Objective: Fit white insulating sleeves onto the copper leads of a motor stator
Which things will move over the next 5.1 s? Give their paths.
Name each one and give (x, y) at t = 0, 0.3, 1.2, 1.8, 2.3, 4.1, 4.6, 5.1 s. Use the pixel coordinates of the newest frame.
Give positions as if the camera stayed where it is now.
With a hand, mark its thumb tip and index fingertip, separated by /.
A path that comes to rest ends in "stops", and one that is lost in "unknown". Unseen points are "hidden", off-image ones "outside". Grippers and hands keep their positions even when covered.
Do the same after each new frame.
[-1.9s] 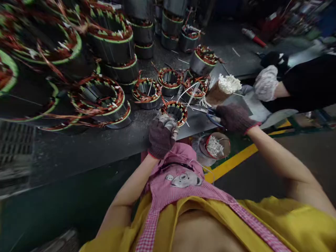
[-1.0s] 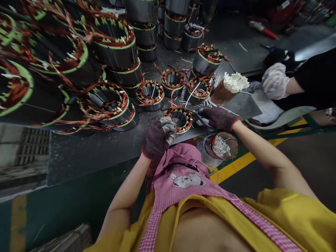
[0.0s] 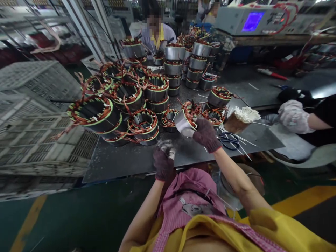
copper-wound motor stator: (188, 119) (169, 112) (175, 111) stops
copper-wound motor stator: (192, 110) (192, 110) (192, 110) (191, 110) (198, 136) (195, 132) (196, 133) hidden
left hand: (171, 148)/(172, 146) (170, 148)/(171, 146) (188, 130)/(192, 125) (199, 114)/(194, 114) (202, 144)/(200, 142) (166, 154)/(171, 152) unknown
right hand: (182, 128)/(184, 127) (169, 123)/(169, 116) (202, 124)/(200, 120) (193, 142)/(189, 134) (205, 135)/(203, 131) (191, 146)/(193, 140) (189, 146)/(193, 141) unknown

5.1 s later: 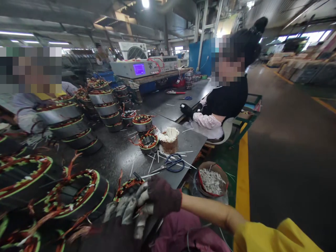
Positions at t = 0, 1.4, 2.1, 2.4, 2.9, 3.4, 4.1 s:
white insulating sleeve: hidden hidden (158, 211) (155, 186) (171, 146) (180, 124) (178, 144)

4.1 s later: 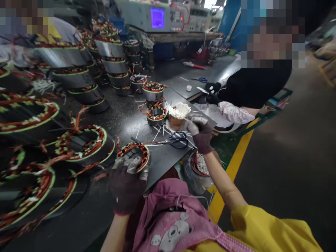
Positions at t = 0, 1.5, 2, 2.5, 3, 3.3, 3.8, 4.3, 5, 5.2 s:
white insulating sleeve: (188, 120) (151, 166) (148, 165) (148, 164) (152, 161) (145, 154) hidden hidden hidden hidden
left hand: (143, 163)/(141, 158) (146, 162)/(141, 160) (145, 162)/(144, 164) (145, 164)/(145, 165) (147, 165)/(146, 161) (146, 164)/(139, 156) (137, 172)/(143, 162) (134, 173)/(140, 170) (141, 164)/(144, 159) (142, 164)/(145, 160)
right hand: (189, 122)/(190, 120) (151, 169)/(151, 168) (148, 167)/(151, 168) (146, 166)/(150, 165) (152, 160)/(152, 156) (149, 160)/(151, 165) (150, 167)/(139, 161) (152, 162)/(146, 159) (183, 120)/(181, 118) (187, 119)/(183, 117)

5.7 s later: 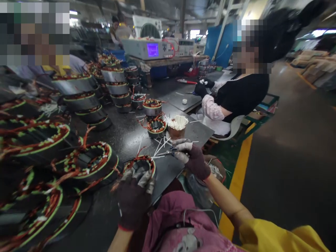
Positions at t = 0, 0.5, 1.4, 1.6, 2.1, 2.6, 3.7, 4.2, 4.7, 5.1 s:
copper-wound motor stator: (139, 169) (143, 170) (143, 169) (143, 169) (144, 167) (144, 168) (146, 168) stops
white insulating sleeve: (189, 143) (164, 185) (156, 179) (155, 177) (157, 176) (156, 174) (139, 164) (140, 165) (141, 162) (142, 163)
left hand: (149, 176)/(151, 172) (151, 181)/(150, 179) (152, 174)/(153, 175) (151, 175)/(153, 177) (153, 176)/(154, 177) (155, 173)/(154, 175) (151, 180)/(150, 175) (154, 178)/(150, 176) (156, 176)/(151, 168) (156, 176)/(149, 173)
right hand: (176, 153)/(176, 152) (182, 207)/(181, 203) (156, 182)/(158, 182) (155, 178)/(158, 179) (155, 177)/(158, 178) (159, 169)/(160, 172) (183, 134)/(182, 134) (187, 128)/(186, 128) unknown

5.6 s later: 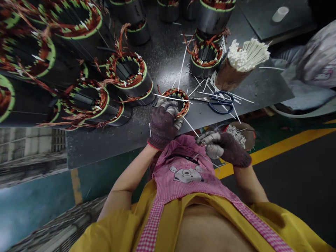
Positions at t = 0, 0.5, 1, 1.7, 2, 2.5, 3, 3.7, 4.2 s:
copper-wound motor stator: (175, 103) (175, 103) (175, 103) (174, 102) (174, 102) (174, 104) (174, 103) (165, 116) (164, 117)
white insulating sleeve: (170, 97) (171, 98) (171, 98) (171, 98) (171, 98) (172, 99) (171, 98) (160, 112) (159, 113)
white insulating sleeve: (191, 127) (185, 120) (185, 118) (184, 118) (182, 115) (179, 111) (175, 115) (170, 120) hidden
left hand: (180, 118)/(176, 113) (180, 117)/(178, 109) (180, 112)/(181, 115) (181, 115)/(181, 116) (182, 113)/(182, 113) (181, 116)/(179, 109) (180, 109)/(180, 110) (171, 129)/(169, 125) (170, 130)/(170, 126)
right hand: (204, 153)/(201, 149) (185, 124)/(184, 124) (184, 121)/(185, 123) (182, 117)/(183, 119) (188, 111)/(185, 112) (182, 118)/(182, 122) (226, 97)/(224, 95) (220, 101)/(219, 99) (203, 95)/(205, 96)

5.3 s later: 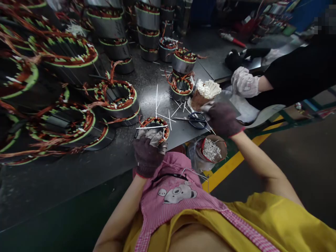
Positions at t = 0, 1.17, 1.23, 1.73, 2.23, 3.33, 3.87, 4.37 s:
copper-wound motor stator: (154, 132) (156, 129) (155, 129) (157, 129) (158, 129) (159, 133) (148, 98) (95, 89)
blue-handled scissors: (193, 119) (189, 132) (191, 127) (186, 123) (183, 120) (189, 121) stops
left hand: (162, 141)/(162, 136) (165, 141)/(162, 134) (164, 141)/(163, 135) (161, 142)/(162, 140) (159, 144)/(159, 143) (144, 143)/(145, 132) (147, 139)/(147, 131) (143, 140)/(145, 131)
right hand: (207, 113)/(202, 107) (192, 135)/(196, 132) (191, 132)/(196, 127) (190, 128)/(192, 124) (189, 119)/(182, 118) (156, 148)/(160, 147) (135, 113)/(144, 114) (91, 101)/(84, 73)

